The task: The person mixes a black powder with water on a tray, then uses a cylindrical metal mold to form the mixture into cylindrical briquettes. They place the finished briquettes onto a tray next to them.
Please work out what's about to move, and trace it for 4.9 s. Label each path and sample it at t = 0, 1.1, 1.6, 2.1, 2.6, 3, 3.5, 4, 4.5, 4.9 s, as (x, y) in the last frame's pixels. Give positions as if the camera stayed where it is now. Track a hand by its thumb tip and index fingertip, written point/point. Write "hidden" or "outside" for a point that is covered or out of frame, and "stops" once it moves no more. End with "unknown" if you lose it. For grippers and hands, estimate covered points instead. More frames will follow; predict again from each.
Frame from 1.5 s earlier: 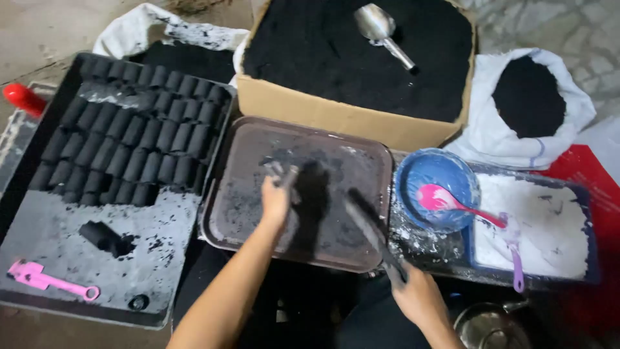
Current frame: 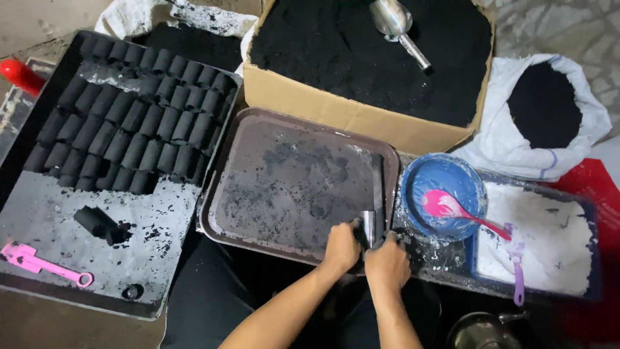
clump of black charcoal mixture: (99, 224) (99, 224) (104, 226) (91, 237) (162, 214) (297, 190) (301, 196) (299, 198) (295, 201) hidden
left hand: (346, 241)/(363, 226) (66, 275)/(67, 227) (87, 232)/(95, 221) (65, 257)/(81, 228) (149, 222)/(147, 201) (284, 202)/(285, 183) (286, 203)/(291, 190) (290, 203)/(294, 190) (172, 250)/(171, 219) (141, 239)/(105, 218)
right hand: (378, 250)/(386, 240) (112, 248)/(118, 223) (114, 245)/(104, 231) (118, 231)/(123, 221) (200, 208)/(206, 203) (301, 189)/(302, 179) (307, 200)/(299, 186) (306, 203)/(296, 186) (296, 210)/(287, 195) (301, 212)/(292, 194)

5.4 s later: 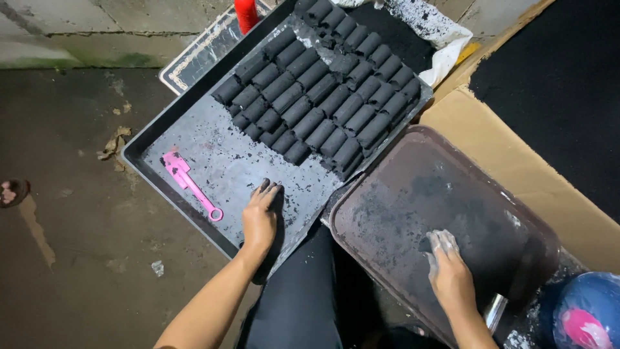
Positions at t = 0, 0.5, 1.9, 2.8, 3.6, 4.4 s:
left hand: (274, 202)/(279, 187) (256, 202)/(272, 180) (429, 243)/(451, 232) (305, 219)/(302, 193) (288, 211)/(284, 169) (289, 217)/(261, 189)
right hand: (431, 256)/(430, 234) (432, 257)/(431, 236) (447, 246)/(457, 235) (436, 241)/(440, 226) (464, 271)/(485, 257) (460, 282)/(472, 274)

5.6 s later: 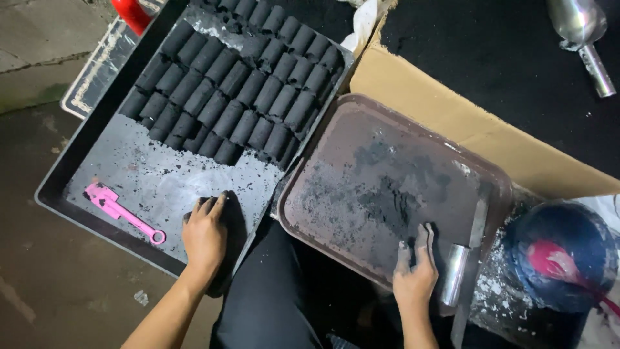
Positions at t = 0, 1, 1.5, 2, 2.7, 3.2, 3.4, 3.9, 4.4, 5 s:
left hand: (211, 224)/(221, 195) (207, 217)/(219, 201) (363, 214)/(373, 206) (371, 221)/(399, 184) (383, 222)/(389, 181) (400, 176)/(398, 153) (386, 155)/(378, 133) (364, 178)/(347, 153) (356, 195)/(337, 167) (366, 208)/(348, 181)
right hand: (407, 246)/(421, 226) (402, 246)/(417, 226) (429, 245)/(441, 228) (393, 221)/(401, 195) (397, 198)/(400, 193) (416, 175)/(419, 174) (437, 161)/(445, 159) (462, 174)/(467, 174) (449, 179)/(452, 181) (443, 242)/(450, 222)

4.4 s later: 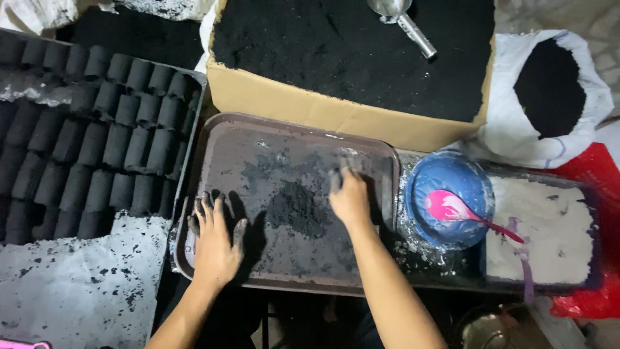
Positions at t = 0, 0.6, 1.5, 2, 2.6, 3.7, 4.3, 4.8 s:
cylindrical metal mold: (372, 247) (372, 247) (344, 148) (347, 152) stops
left hand: (245, 222)/(220, 200) (257, 233)/(235, 211) (273, 256)/(234, 231) (260, 257)/(234, 229) (261, 258)/(237, 235) (273, 269)/(258, 216) (272, 250)/(258, 203) (265, 232)/(273, 211)
right hand: (329, 174)/(335, 174) (341, 236)/(340, 216) (373, 160)/(369, 150) (347, 239)/(365, 221) (332, 227)/(348, 208) (307, 236)/(324, 210) (316, 228)/(316, 213) (318, 253)/(321, 218)

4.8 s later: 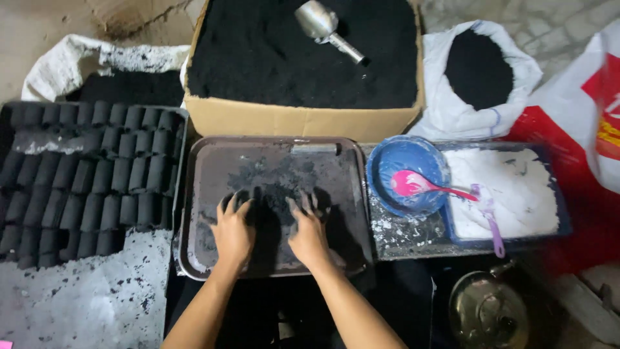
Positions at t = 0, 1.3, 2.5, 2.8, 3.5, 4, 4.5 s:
steel kettle with black handle: (487, 310) (504, 330) (490, 326) (370, 295) (324, 273) (302, 271) (312, 274)
left hand: (249, 222)/(254, 204) (280, 270)/(276, 254) (269, 272)/(267, 252) (260, 271)/(258, 253) (284, 284)/(287, 257) (288, 290)/(287, 256) (292, 293)/(293, 261)
right hand: (290, 227)/(288, 198) outside/(532, 348) (618, 329)/outside (443, 266)/(439, 254) (361, 248)/(361, 220) (330, 237)/(341, 244) (339, 236)/(346, 239)

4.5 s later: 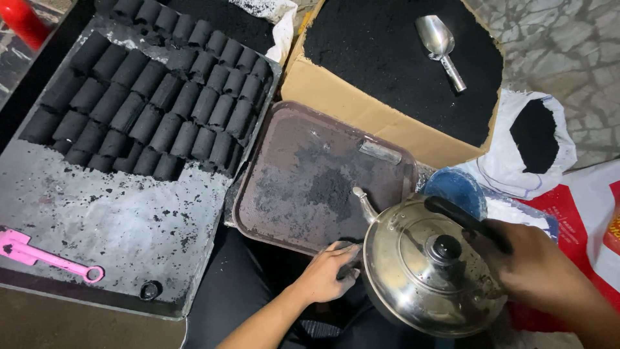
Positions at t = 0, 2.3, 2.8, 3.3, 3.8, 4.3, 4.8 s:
steel kettle with black handle: (435, 267) outside outside outside (472, 334) stops
left hand: (359, 276)/(361, 247) (332, 265)/(344, 245) (336, 267)/(346, 247) (333, 261)/(338, 239) (319, 243)/(326, 224) (320, 210)/(325, 177) (329, 193)/(332, 181)
right hand: (469, 242)/(463, 246) outside outside outside outside (376, 223)/(385, 206) (347, 193)/(342, 179)

